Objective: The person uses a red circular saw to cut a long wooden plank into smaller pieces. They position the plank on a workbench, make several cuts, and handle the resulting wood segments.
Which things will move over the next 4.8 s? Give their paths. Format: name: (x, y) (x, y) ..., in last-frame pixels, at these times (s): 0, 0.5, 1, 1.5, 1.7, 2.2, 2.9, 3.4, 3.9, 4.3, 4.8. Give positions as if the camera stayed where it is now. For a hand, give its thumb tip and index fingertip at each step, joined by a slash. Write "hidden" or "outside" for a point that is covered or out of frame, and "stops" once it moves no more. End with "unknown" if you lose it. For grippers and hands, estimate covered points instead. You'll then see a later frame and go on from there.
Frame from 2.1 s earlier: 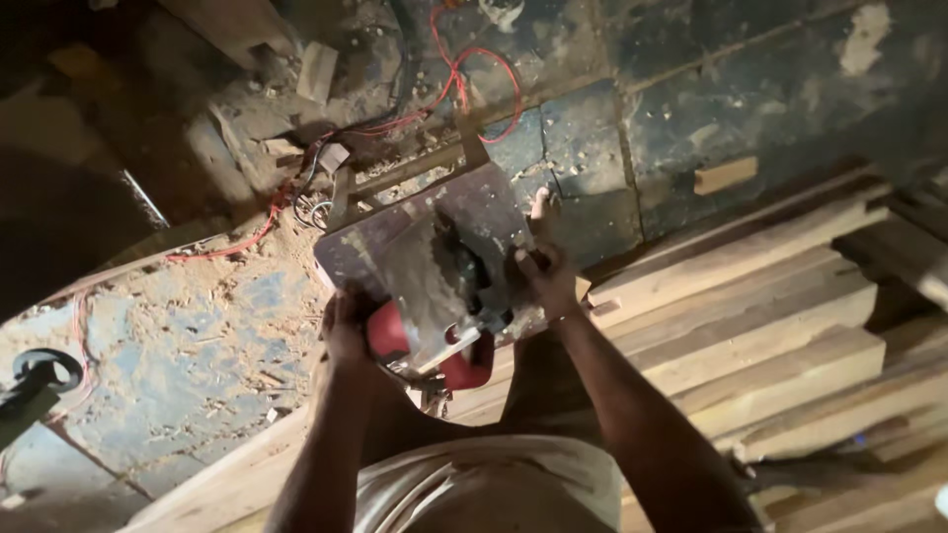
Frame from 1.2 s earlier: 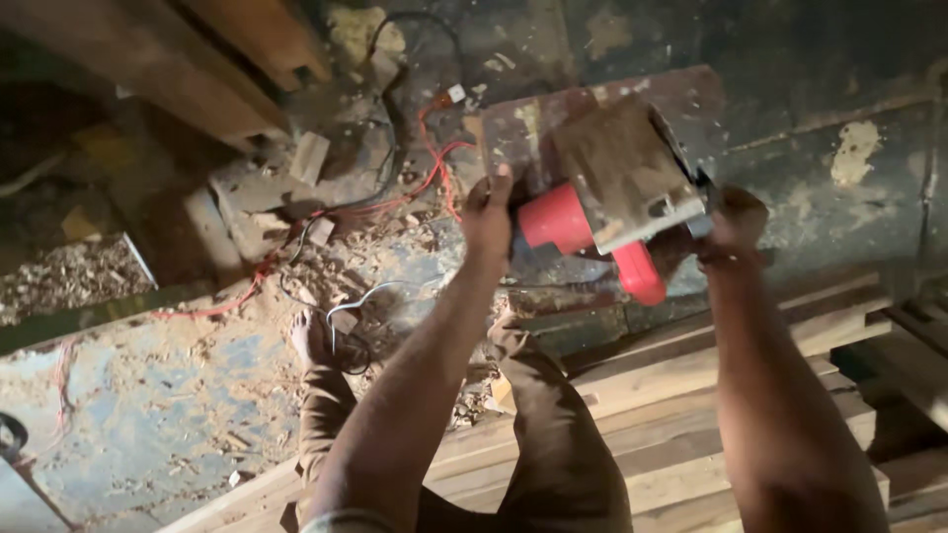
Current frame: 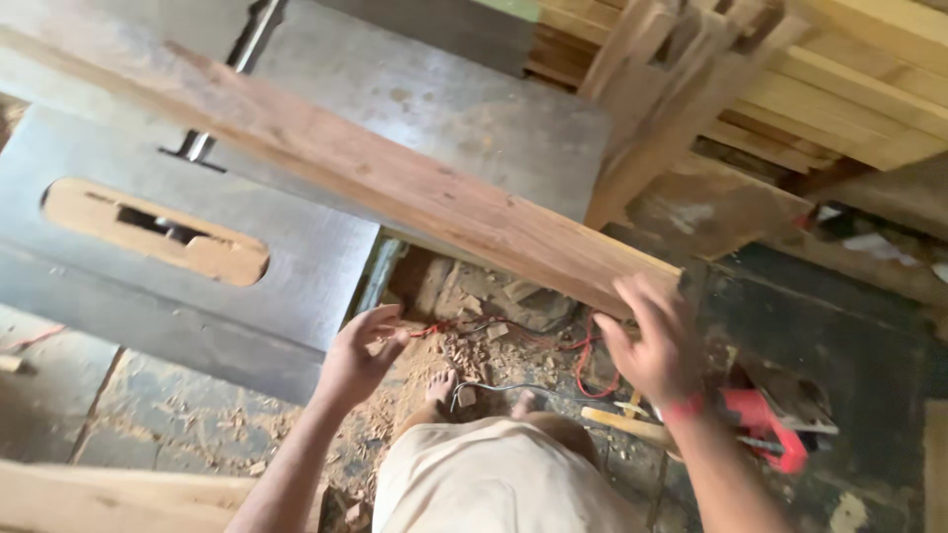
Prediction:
long wooden plank: (333, 155) (308, 151) (311, 138) (301, 230) (305, 245) (311, 243) (222, 131) (229, 120) (240, 160) (219, 123) (249, 113)
green metal jointer fence: (467, 22) (467, 22) (467, 22) (467, 22) (467, 22) (467, 22) outside outside (186, 1) stops
left hand: (410, 340)/(398, 310) (398, 355)/(388, 327) (360, 178)/(355, 151) outside outside outside outside (351, 40)/(326, 40) (128, 87)/(64, 93) (256, 154)/(225, 129) (262, 138)/(176, 82)
right hand: (606, 322)/(626, 291) (542, 287)/(568, 212) (631, 248)/(660, 191) (641, 306)/(651, 292) (640, 331)/(650, 324) (657, 335)/(671, 335) (677, 265)/(690, 247) (673, 253)/(689, 240) (768, 266)/(780, 280) (791, 278)/(788, 308) (739, 160)/(763, 171)

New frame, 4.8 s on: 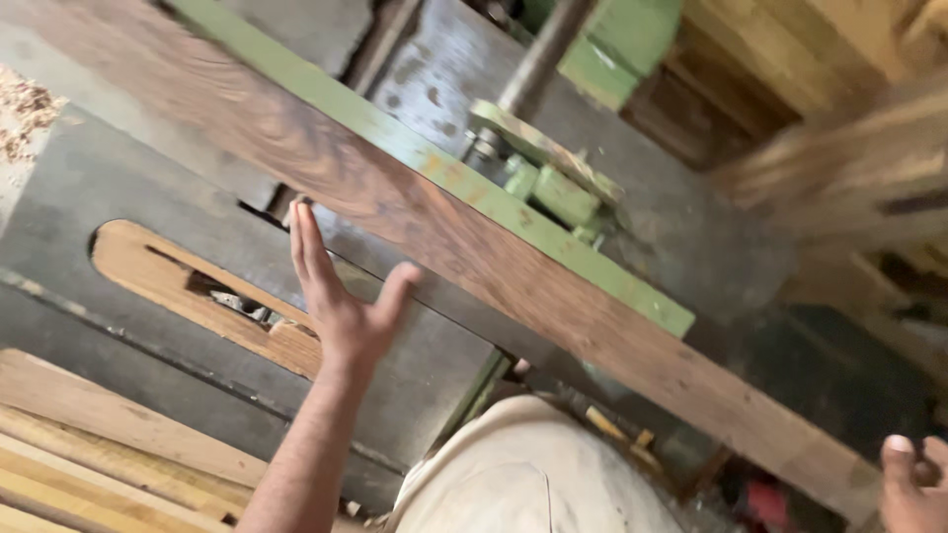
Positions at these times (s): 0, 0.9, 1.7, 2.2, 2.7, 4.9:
long wooden plank: (378, 192) (275, 223) (366, 213) (410, 201) (441, 204) hidden
left hand: (433, 276)/(345, 199) (430, 264)/(461, 205) (460, 272)/(505, 204) (467, 237)/(498, 165) (451, 264)/(519, 159) unknown
right hand: (886, 385)/(890, 385) outside unknown

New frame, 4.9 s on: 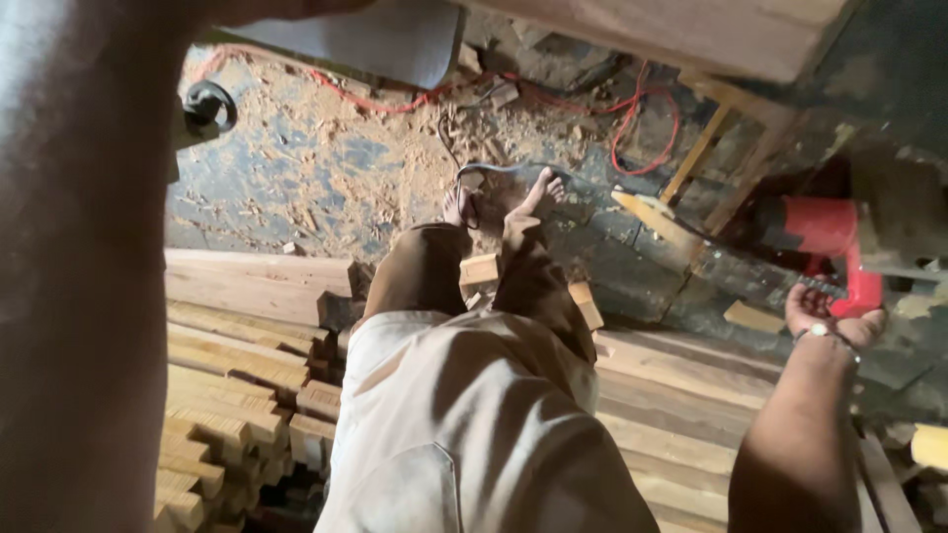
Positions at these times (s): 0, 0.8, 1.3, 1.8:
red circular saw: (844, 244) (837, 228) (789, 282) outside
right hand: (898, 290)/(848, 269) (883, 284)/(860, 263) (911, 275)/(872, 283) (905, 498)/(939, 389)

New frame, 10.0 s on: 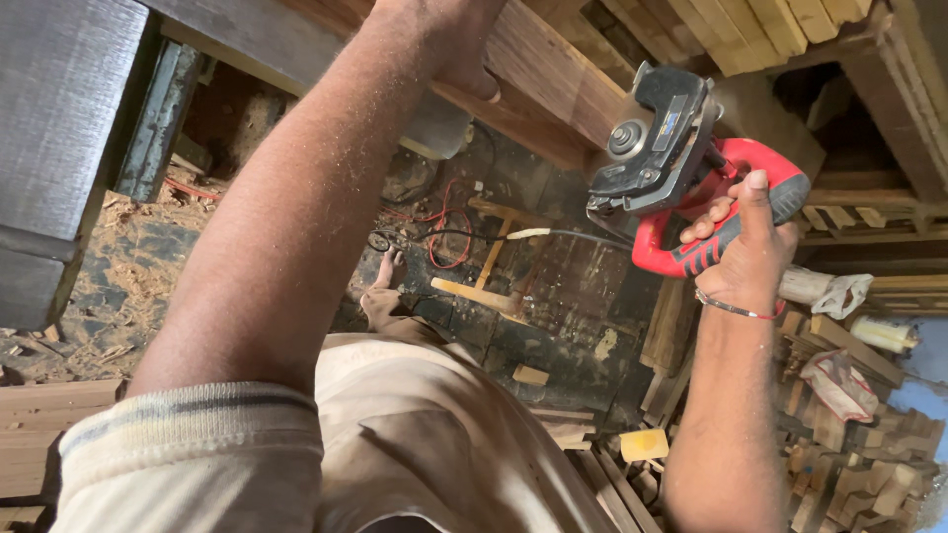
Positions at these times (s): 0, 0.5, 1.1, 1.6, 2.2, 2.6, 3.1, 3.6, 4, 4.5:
red circular saw: (689, 172) (688, 161) (716, 69) (664, 293) (670, 382) (668, 359) (686, 349) (682, 346) (678, 349) (689, 324)
long wooden plank: (511, 71) (508, 71) (455, 49) outside outside outside (268, 3) (279, 8) outside outside
left hand: (482, 98)/(492, 7) (476, 95)/(492, 5) (472, 101)/outside (482, 82)/outside (509, 85)/outside (506, 89)/(530, 41) (472, 171)/(491, 164) (448, 162)/(471, 149) (453, 134)/(471, 121) (491, 62)/(528, 4)
right hand: (760, 173)/(739, 193) (764, 161)/(742, 183) (806, 50)/(774, 81) (738, 291)/(717, 289) (701, 363)/(682, 362) (714, 358)/(696, 358) (726, 353)/(709, 354) (745, 356)/(727, 357) (743, 352)/(724, 354) (758, 343)/(736, 347)

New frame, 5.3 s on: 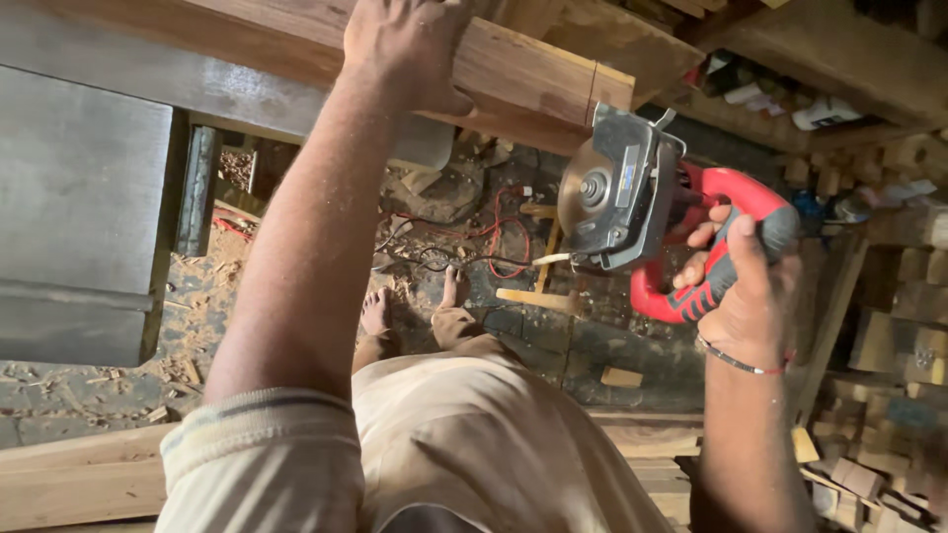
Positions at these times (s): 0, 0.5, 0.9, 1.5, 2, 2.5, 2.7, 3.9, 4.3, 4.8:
red circular saw: (667, 210) (650, 200) (647, 193) (639, 182) (640, 166) (642, 151) (642, 145) (638, 118) (639, 92) (702, 5)
long wooden plank: (326, 33) (315, 38) (322, 38) (326, 38) (326, 49) (333, 59) (330, 64) (365, 76) (359, 76) (333, 56)
left hand: (463, 113)/(462, 18) (458, 110)/(452, 5) (456, 115)/outside (453, 118)/(438, 9) (449, 116)/(437, 8) (444, 113)/(438, 12) (445, 118)/(435, 9) (437, 128)/(423, 10) (431, 126)/(423, 20) (426, 130)/(415, 28)
right hand: (744, 218)/(726, 205) (721, 201)/(710, 197) (714, 195)/(704, 188) (701, 184)/(695, 168) (703, 166)/(695, 163) (710, 150)/(701, 156) (713, 145)/(703, 152) (723, 107)/(707, 120) (726, 72)/(710, 91) outside

